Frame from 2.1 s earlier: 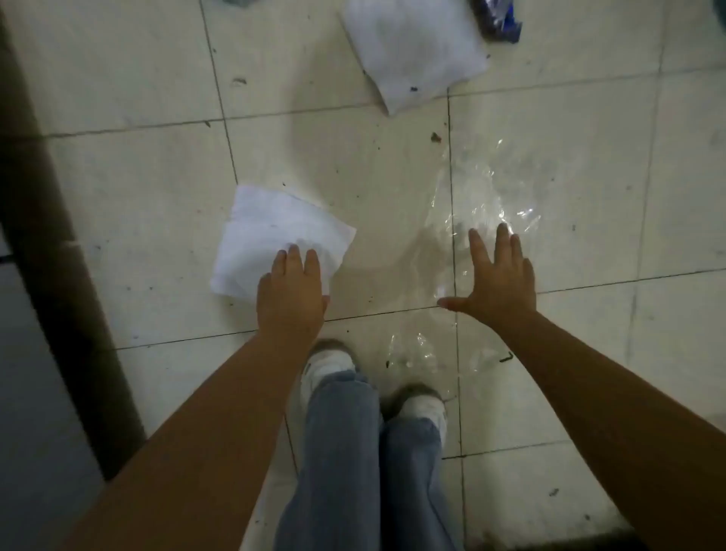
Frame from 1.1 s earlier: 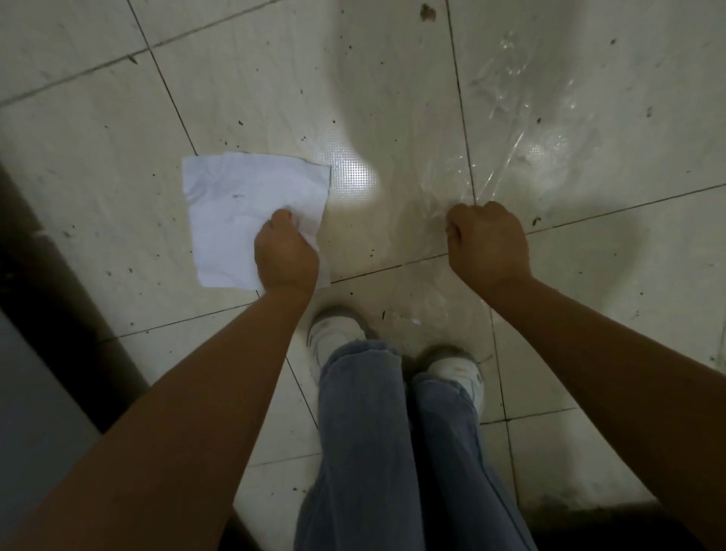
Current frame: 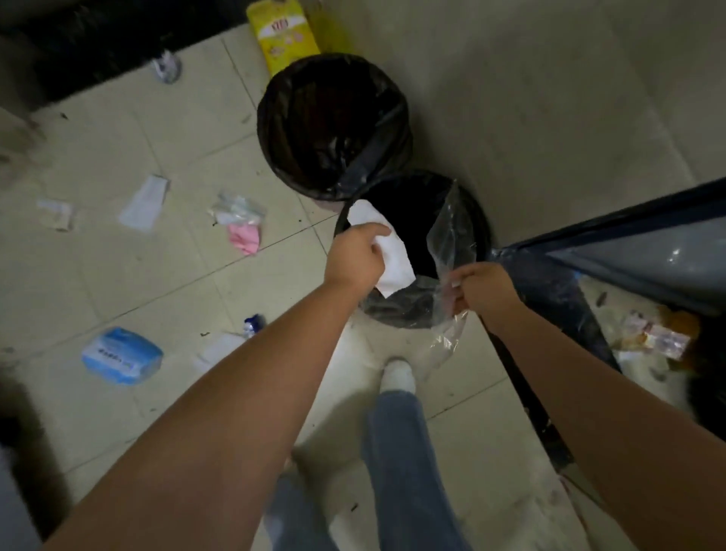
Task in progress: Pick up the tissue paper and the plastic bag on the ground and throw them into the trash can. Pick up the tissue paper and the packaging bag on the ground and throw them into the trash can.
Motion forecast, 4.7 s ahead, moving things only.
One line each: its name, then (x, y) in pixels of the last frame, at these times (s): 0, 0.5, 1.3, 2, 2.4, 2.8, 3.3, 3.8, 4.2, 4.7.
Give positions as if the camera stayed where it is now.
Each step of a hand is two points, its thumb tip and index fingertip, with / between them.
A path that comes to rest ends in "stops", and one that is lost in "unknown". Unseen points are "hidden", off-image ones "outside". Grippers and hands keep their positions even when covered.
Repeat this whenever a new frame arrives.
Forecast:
white square tissue: (383, 248) (396, 228) (349, 233) (349, 233) (349, 233) (349, 233) (349, 233) hidden hidden hidden
large clear plastic bag: (445, 278) (419, 242) hidden hidden hidden hidden (333, 244) hidden hidden hidden
thin off-white tissue: (220, 350) (220, 350) (220, 350) (220, 350) (220, 350) (229, 362) (226, 260) (391, 248) (381, 245) (381, 245)
blue and silver snack wrapper: (253, 325) (253, 325) (253, 325) (253, 325) (253, 325) (257, 344) (337, 302) (444, 266) (414, 266) (414, 266)
left hand: (365, 244)/(383, 229) (383, 245)/(376, 235) (288, 253)/(278, 213) (93, 408)/(74, 368) (194, 379)/(187, 363) (183, 370)/(186, 373) (206, 286)/(217, 287) (384, 236)/(391, 233) (356, 260)/(368, 233) (59, 294)/(26, 250)
right hand: (453, 288)/(446, 285) (424, 257)/(424, 261) (336, 234)/(345, 202) (172, 373)/(192, 340) (244, 357)/(262, 330) (260, 359)/(249, 367) (328, 327)/(321, 343) (452, 274)/(454, 286) (388, 273)/(404, 256) (109, 229)/(156, 182)

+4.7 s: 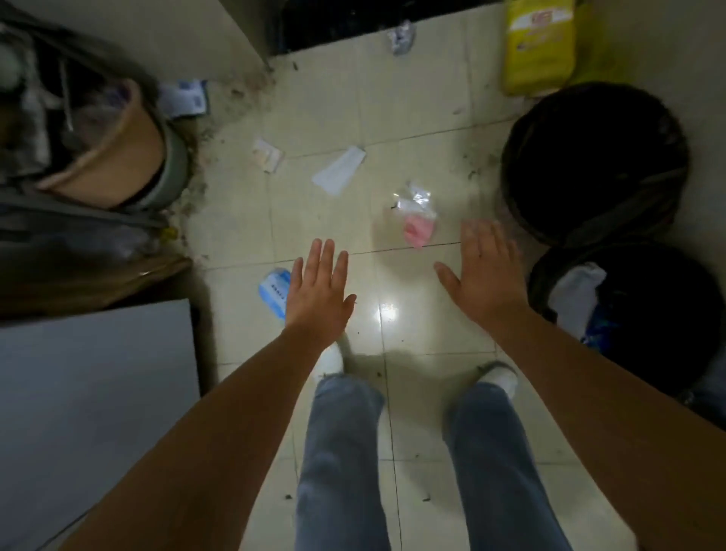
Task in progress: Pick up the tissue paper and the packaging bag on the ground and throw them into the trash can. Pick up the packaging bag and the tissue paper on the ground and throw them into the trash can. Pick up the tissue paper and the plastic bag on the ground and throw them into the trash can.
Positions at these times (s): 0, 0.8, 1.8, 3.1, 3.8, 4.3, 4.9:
blue and white tissue packaging: (276, 292) (276, 292) (358, 248) (610, 312) stops
crumpled pink tissue: (419, 229) (419, 229) (408, 244) outside stops
left hand: (356, 286)/(341, 240) (266, 283)/(256, 268) (331, 234)/(332, 235) (635, 289)/(639, 265) (386, 159)/(383, 127) (313, 150)/(309, 133) (337, 164)/(334, 168)
right hand: (433, 259)/(465, 217) (297, 280)/(308, 256) (418, 258)/(414, 264) (658, 344)/(668, 335) (495, 150)/(517, 144) (393, 172)/(408, 173) (410, 209)/(414, 207)

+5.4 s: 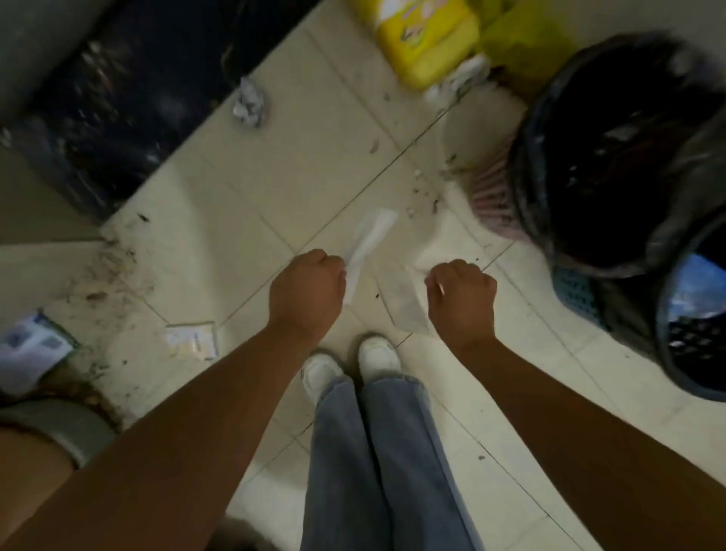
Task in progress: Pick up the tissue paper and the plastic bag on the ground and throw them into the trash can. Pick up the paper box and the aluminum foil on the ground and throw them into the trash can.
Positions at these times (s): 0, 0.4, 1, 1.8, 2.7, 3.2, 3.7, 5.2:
long folded white tissue: (365, 244) outside outside stops
small clear zip bag: (408, 298) outside outside hidden hidden hidden hidden hidden
flat white and yellow paper box: (191, 341) (191, 341) (191, 341) (191, 341) (191, 341) (211, 334) (221, 204) outside
crumpled aluminum foil ball: (248, 103) (248, 103) (248, 103) (248, 103) (248, 103) (248, 103) (248, 103) outside
left hand: (335, 279)/(329, 287) outside outside (239, 181)/(143, 119) (191, 346)/(170, 357) (169, 351)/(179, 352) (180, 215)/(188, 216) outside
right hand: (432, 290)/(430, 295) outside outside (411, 36)/outside (207, 298)/(211, 275) (189, 264)/(207, 245) (232, 150)/(221, 111) outside

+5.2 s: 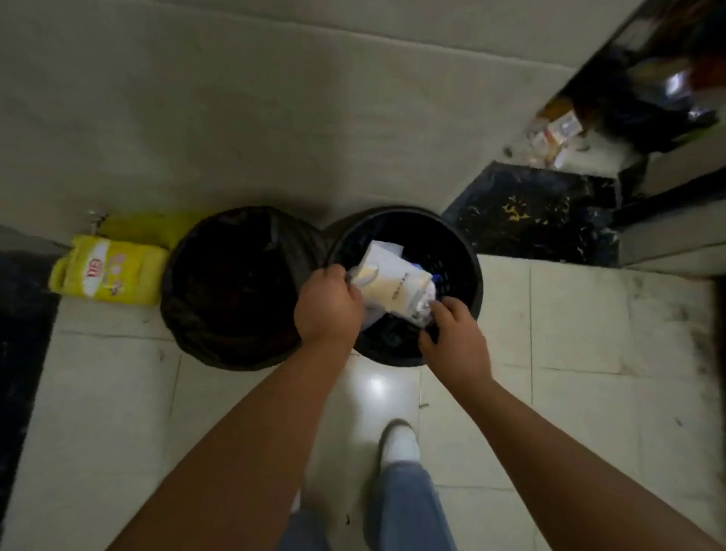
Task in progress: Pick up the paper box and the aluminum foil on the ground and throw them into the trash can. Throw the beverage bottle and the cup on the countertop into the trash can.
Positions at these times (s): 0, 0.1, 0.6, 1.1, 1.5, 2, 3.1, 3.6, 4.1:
flat white and yellow paper box: (390, 281) (406, 282) stops
left hand: (349, 277)/(338, 271) (375, 276)/(361, 266) outside unknown
right hand: (423, 327)/(431, 294) (444, 330)/(449, 299) outside unknown

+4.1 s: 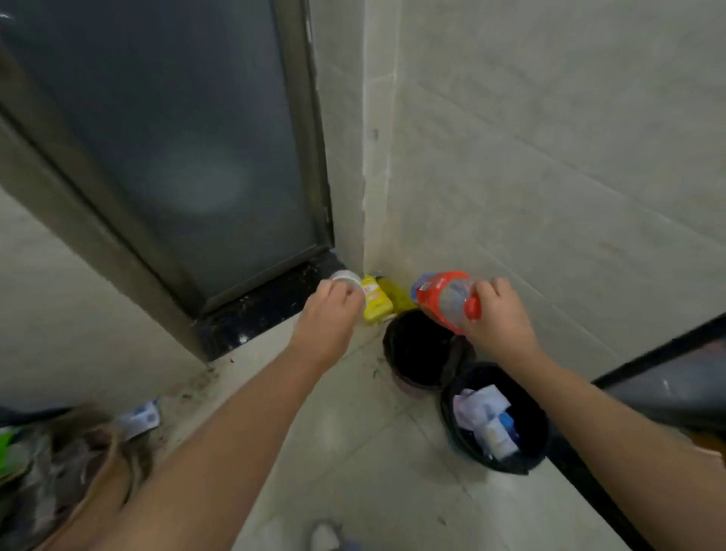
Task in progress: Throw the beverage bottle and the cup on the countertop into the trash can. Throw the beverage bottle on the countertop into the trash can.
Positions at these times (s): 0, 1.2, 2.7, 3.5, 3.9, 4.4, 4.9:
red-labeled iced tea bottle: (445, 298) hidden hidden hidden hidden hidden (432, 358)
small bottle with white and yellow label: (347, 282) (410, 359) stops
left hand: (336, 332)/(353, 304) (397, 292)/(395, 278) unknown
right hand: (457, 334)/(474, 318) (415, 302)/(423, 294) unknown

